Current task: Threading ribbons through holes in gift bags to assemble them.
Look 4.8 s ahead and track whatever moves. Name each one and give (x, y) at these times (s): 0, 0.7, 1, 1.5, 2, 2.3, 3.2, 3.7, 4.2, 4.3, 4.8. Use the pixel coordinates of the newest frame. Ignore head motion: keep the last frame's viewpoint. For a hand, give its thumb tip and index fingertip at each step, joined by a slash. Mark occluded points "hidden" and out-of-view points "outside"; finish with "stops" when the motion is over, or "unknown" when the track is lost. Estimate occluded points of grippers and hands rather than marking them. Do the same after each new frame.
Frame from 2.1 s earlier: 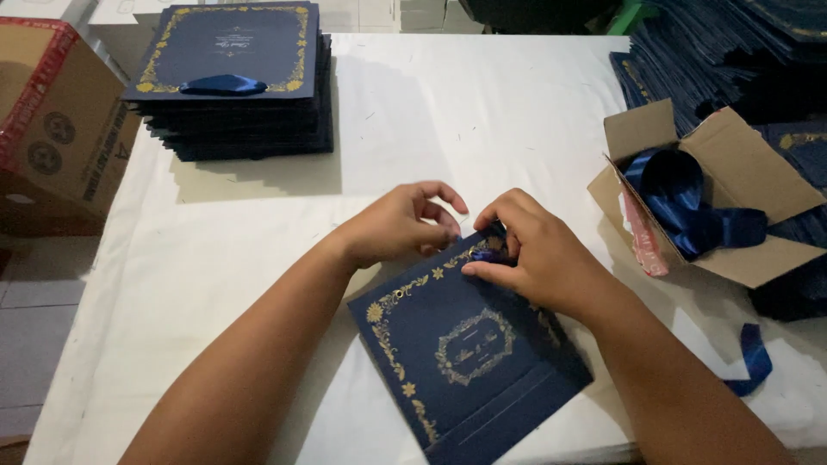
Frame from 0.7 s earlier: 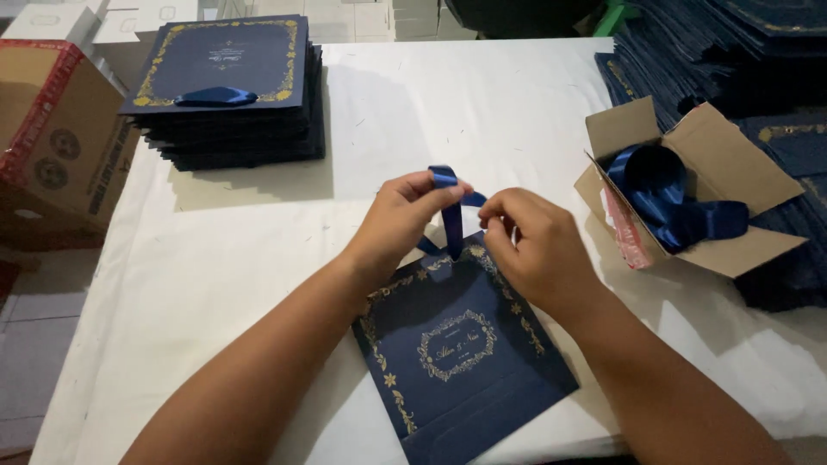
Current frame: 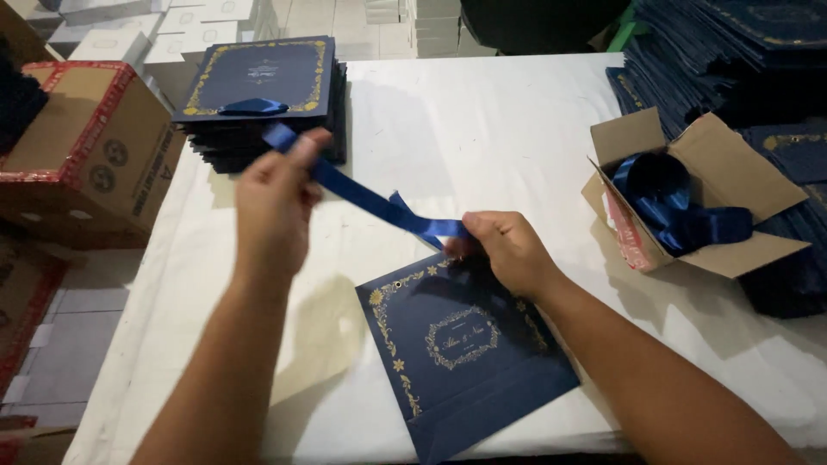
blue satin ribbon strip: (381, 207) (442, 241) (436, 235) (445, 244) (443, 243) (442, 244) (444, 264) (437, 244) (442, 243) (441, 243) (441, 236)
left hand: (319, 140)/(319, 160) (438, 230)/(425, 231) (427, 228)/(424, 224) (432, 242)/(435, 233) (432, 243)/(436, 230) (430, 241)/(436, 230) (434, 254)/(439, 246) (430, 262)/(439, 255) (428, 251)/(438, 242) (429, 250)/(438, 247) (429, 253)/(437, 259)
right hand: (462, 211)/(452, 244) (446, 247)/(442, 214) (452, 236)/(448, 231) (438, 244)/(442, 226) (447, 238)/(442, 241) (447, 243)/(442, 245) (446, 252)/(437, 248) (443, 248)/(436, 255) (445, 250)/(443, 252) (445, 251)/(443, 255) (440, 254)/(437, 253)

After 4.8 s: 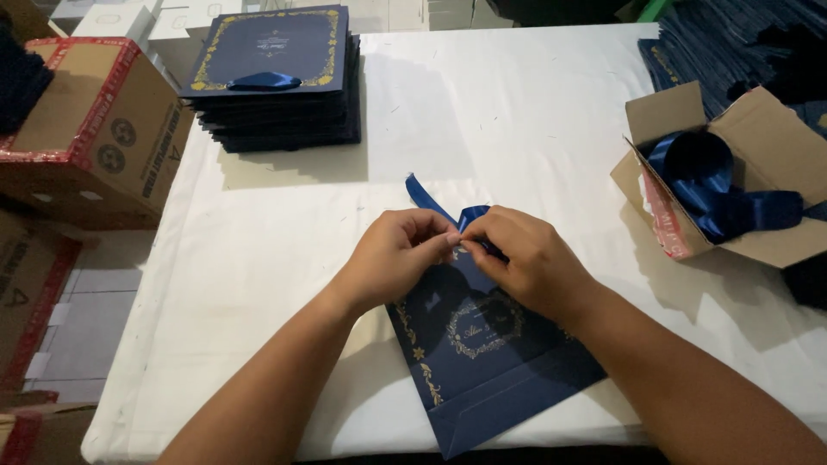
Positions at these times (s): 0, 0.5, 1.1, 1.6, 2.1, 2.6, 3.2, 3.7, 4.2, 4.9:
navy gift bag with gold floral print: (486, 329) (486, 329) (499, 335) (505, 336) (508, 341) (518, 345) (523, 337) (517, 333) (497, 345) (470, 364)
blue satin ribbon strip: (468, 220) (466, 220) (526, 225) (502, 222) (499, 227) (436, 257) (475, 256) (474, 229) (461, 226) (461, 254)
left hand: (455, 237)/(462, 244) (421, 243)/(418, 248) (435, 262)/(430, 266) (432, 245)/(449, 265) (434, 285)/(446, 279) (407, 221)/(410, 210) (440, 251)/(404, 267) (417, 249)/(407, 259) (420, 244)/(404, 252) (422, 244)/(407, 246)
right hand: (467, 238)/(463, 238) (468, 241)/(467, 243) (449, 271)/(452, 272) (453, 268)/(462, 271) (447, 283)/(455, 280) (432, 301)/(456, 267) (517, 212)/(522, 225) (508, 211)/(496, 205) (497, 240)/(512, 238) (491, 249)/(496, 251)

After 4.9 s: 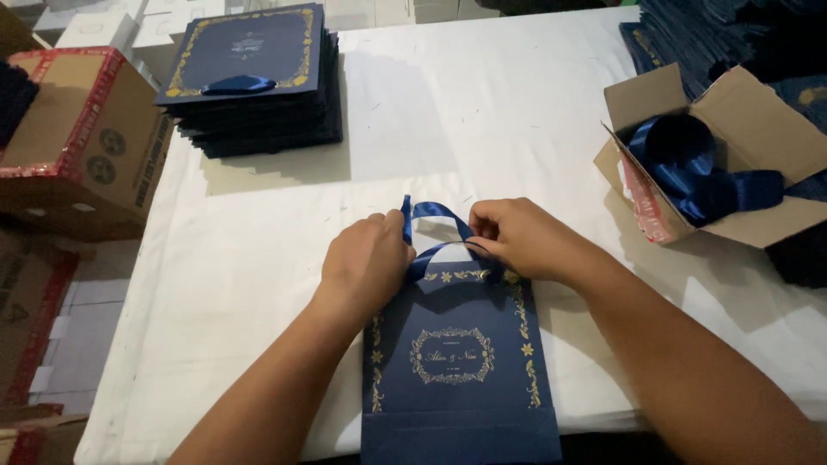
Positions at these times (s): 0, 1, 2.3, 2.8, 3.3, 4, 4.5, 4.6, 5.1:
blue satin ribbon strip: (442, 249) (448, 299) (450, 296) (450, 287) (450, 285) (445, 281) stops
left hand: (402, 242)/(389, 244) (405, 245)/(391, 254) (422, 243)/(432, 234) (408, 235)/(419, 195) (408, 221)/(402, 192) (399, 179)/(402, 173) (398, 193)/(383, 165) (387, 205)/(372, 194) (393, 286)/(397, 275)
right hand: (472, 243)/(478, 245) (474, 244)/(484, 248) (468, 235)/(472, 238) (476, 211)/(476, 211) (468, 212)/(477, 206) (456, 192)/(444, 178) (438, 185)/(447, 155) (417, 205)/(421, 190) (414, 250)/(415, 247)

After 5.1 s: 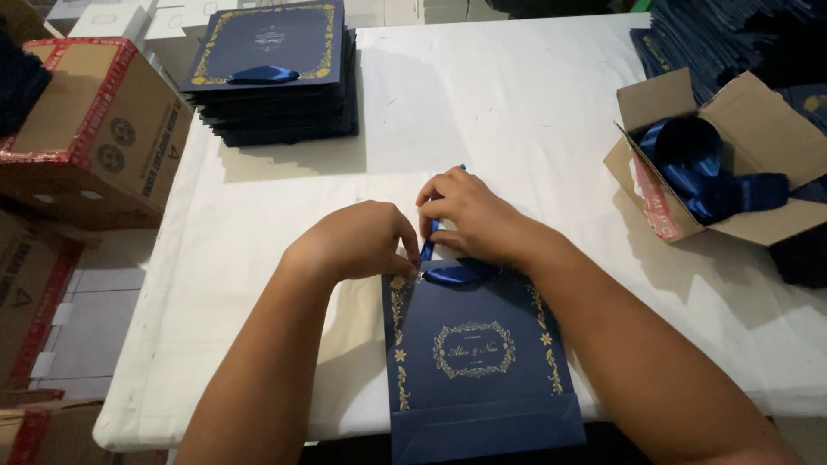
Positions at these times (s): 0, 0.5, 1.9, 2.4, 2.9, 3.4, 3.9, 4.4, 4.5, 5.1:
left hand: (412, 272)/(416, 263) (416, 273)/(425, 261) (435, 175)/(437, 164) (444, 176)/(448, 175) (434, 171)/(440, 174) (429, 165)/(431, 162) (431, 164)/(436, 162) (425, 154)/(437, 154) (416, 154)/(438, 149) (446, 193)/(452, 174)
right hand: (430, 240)/(432, 237) (435, 222)/(441, 220) (452, 174)/(453, 174) (449, 175)/(453, 171) (447, 180)/(442, 179) (442, 184)/(438, 179) (443, 182)/(440, 182) (444, 177)/(442, 180) (446, 175)/(447, 179) (446, 192)/(451, 194)

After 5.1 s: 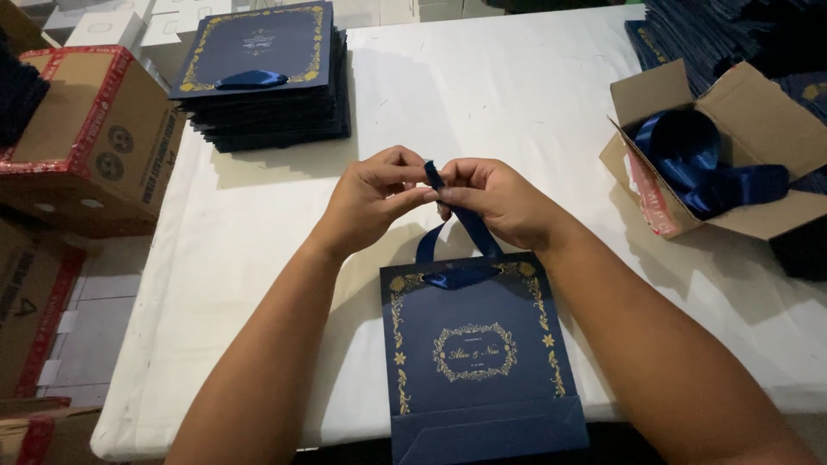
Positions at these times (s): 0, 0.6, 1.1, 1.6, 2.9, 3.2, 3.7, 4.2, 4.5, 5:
navy gift bag with gold floral print: (476, 355) (473, 353) (462, 345) (459, 341) (460, 279) (454, 285) (452, 301) (453, 299) stops
blue satin ribbon strip: (459, 273) (451, 270) (441, 240) (431, 234) (428, 191) (418, 193) (416, 199) (421, 201) stops
left hand: (436, 193)/(441, 174) (430, 174)/(437, 173) (404, 148)/(413, 147) (401, 145)/(410, 146) (416, 195)/(392, 116) (405, 194)/(376, 118) (400, 208)/(381, 117) (415, 181)/(401, 92) (413, 188)/(403, 98) (414, 185)/(397, 113)
right hand: (436, 193)/(441, 194) (430, 204)/(428, 201) (430, 204)/(431, 195) (425, 205)/(430, 188) (426, 195)/(438, 204) (415, 202)/(429, 210) (413, 209)/(415, 215) (433, 186)/(433, 205) (434, 199)/(424, 202) (427, 191)/(426, 180)

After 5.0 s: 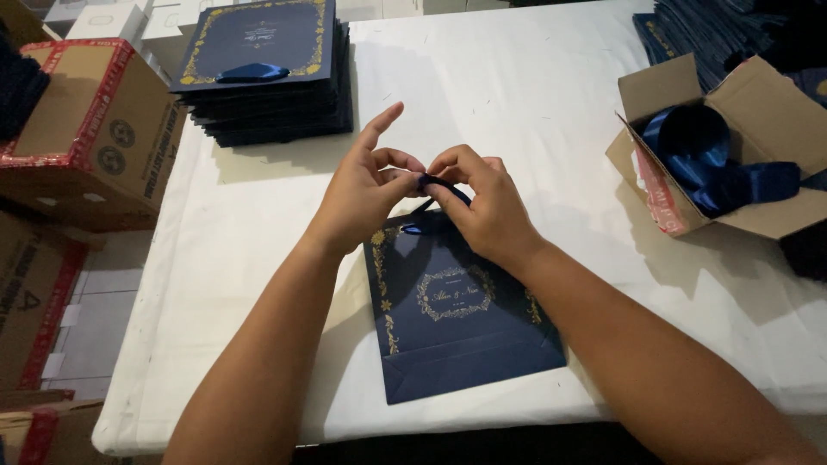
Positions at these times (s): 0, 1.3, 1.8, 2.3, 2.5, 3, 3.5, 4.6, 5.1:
left hand: (417, 181)/(399, 108) (414, 181)/(388, 113) (430, 184)/(410, 99) (438, 170)/(438, 161) (437, 172)/(440, 168) (432, 185)/(431, 180) (414, 166)/(420, 173) (411, 162)/(418, 158) (429, 188)/(434, 144)
right hand: (430, 187)/(429, 176) (425, 183)/(424, 188) (432, 188)/(431, 182) (443, 177)/(445, 178) (441, 180)/(441, 177) (439, 186)/(439, 182) (435, 189)/(436, 171) (437, 182)/(434, 187) (441, 170)/(440, 169)

